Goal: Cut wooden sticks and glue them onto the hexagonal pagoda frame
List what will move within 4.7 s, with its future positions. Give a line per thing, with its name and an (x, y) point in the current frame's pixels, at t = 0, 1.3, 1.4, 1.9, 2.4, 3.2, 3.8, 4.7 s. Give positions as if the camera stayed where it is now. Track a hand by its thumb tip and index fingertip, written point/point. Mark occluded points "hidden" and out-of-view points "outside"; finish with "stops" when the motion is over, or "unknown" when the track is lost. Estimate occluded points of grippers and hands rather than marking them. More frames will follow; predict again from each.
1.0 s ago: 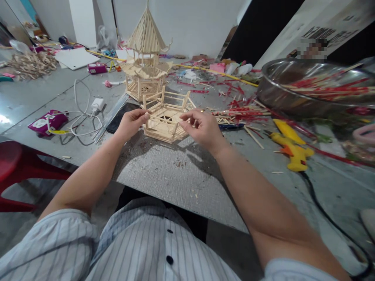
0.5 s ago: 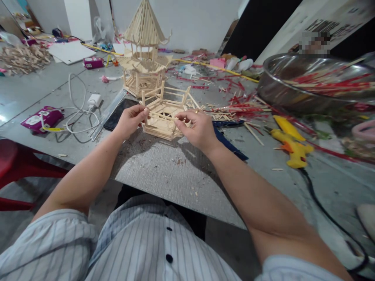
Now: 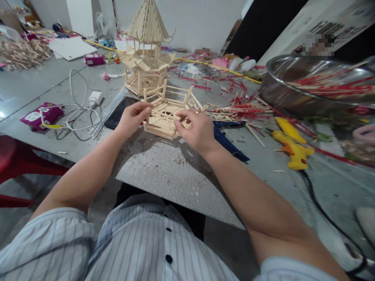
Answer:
left hand: (152, 111)/(153, 109) (152, 110)/(153, 109) (152, 110)/(153, 110) (152, 114)/(154, 111) (149, 119)/(153, 112) (150, 117)/(150, 117) (149, 114)/(148, 115) (151, 118)/(151, 119)

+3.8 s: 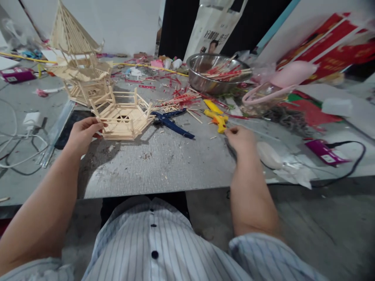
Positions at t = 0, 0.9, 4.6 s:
hexagonal wooden stick frame: (122, 116) (122, 116) (123, 125)
yellow hot glue gun: (218, 119) hidden (103, 108)
left hand: (104, 127)/(104, 128) (107, 130)/(108, 131) (103, 138)/(110, 134)

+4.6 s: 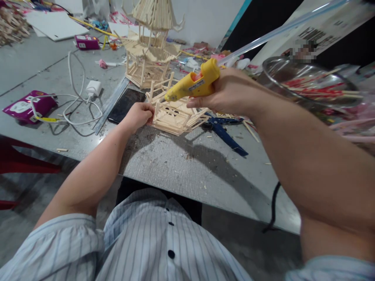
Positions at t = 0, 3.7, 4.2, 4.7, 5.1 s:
yellow hot glue gun: (195, 84) hidden (242, 89) (294, 84) (302, 117)

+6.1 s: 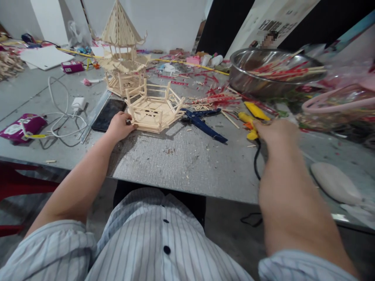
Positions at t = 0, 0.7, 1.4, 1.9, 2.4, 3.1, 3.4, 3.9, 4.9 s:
thin wooden stick: (146, 112) (140, 109) (136, 109) (136, 109) (137, 111) hidden hidden hidden hidden
thin wooden stick: (230, 119) (230, 119) (230, 119) (227, 116) (231, 109) (162, 119) (161, 120) (159, 120) (163, 118)
left hand: (135, 126)/(133, 123) (129, 122)/(130, 121) (127, 117)/(129, 112) (124, 118)/(128, 110) (122, 113)/(126, 108) (143, 126)/(148, 127) (147, 123)/(146, 131) (147, 120)/(140, 133) (148, 122)/(141, 133)

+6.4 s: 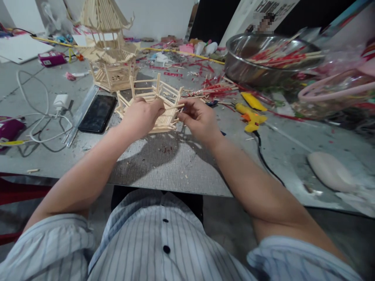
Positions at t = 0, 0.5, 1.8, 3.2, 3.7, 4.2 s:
thin wooden stick: (171, 107) (172, 103) (153, 57) (169, 112) (168, 114) (166, 114)
left hand: (161, 111)/(160, 114) (158, 108)/(161, 113) (149, 77)/(146, 86) (157, 116)/(157, 116) stops
right hand: (175, 115)/(175, 107) (174, 110)/(174, 110) (170, 119)/(168, 122) (170, 122)/(167, 114) (169, 121)/(167, 115) (170, 120)/(168, 112)

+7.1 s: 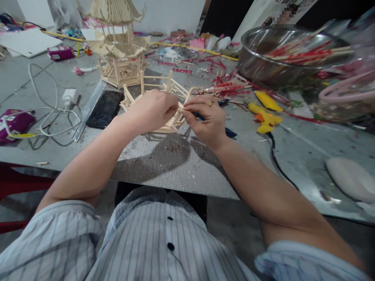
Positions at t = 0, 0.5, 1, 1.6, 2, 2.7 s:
thin wooden stick: (179, 109) (179, 110) (180, 108) (185, 98) (183, 82) (187, 87)
dark blue cutter: (202, 116) (202, 116) (202, 116) (202, 116) (212, 108) (280, 52)
left hand: (172, 110)/(173, 114) (175, 111)/(175, 115) (176, 111)/(174, 114) (179, 100)/(180, 107) (178, 86)/(175, 98) (184, 93)/(179, 103)
right hand: (183, 112)/(180, 113) (182, 112)/(178, 114) (183, 111)/(180, 113) (214, 119)/(220, 120) (214, 117)/(216, 118) (273, 98)/(256, 106)

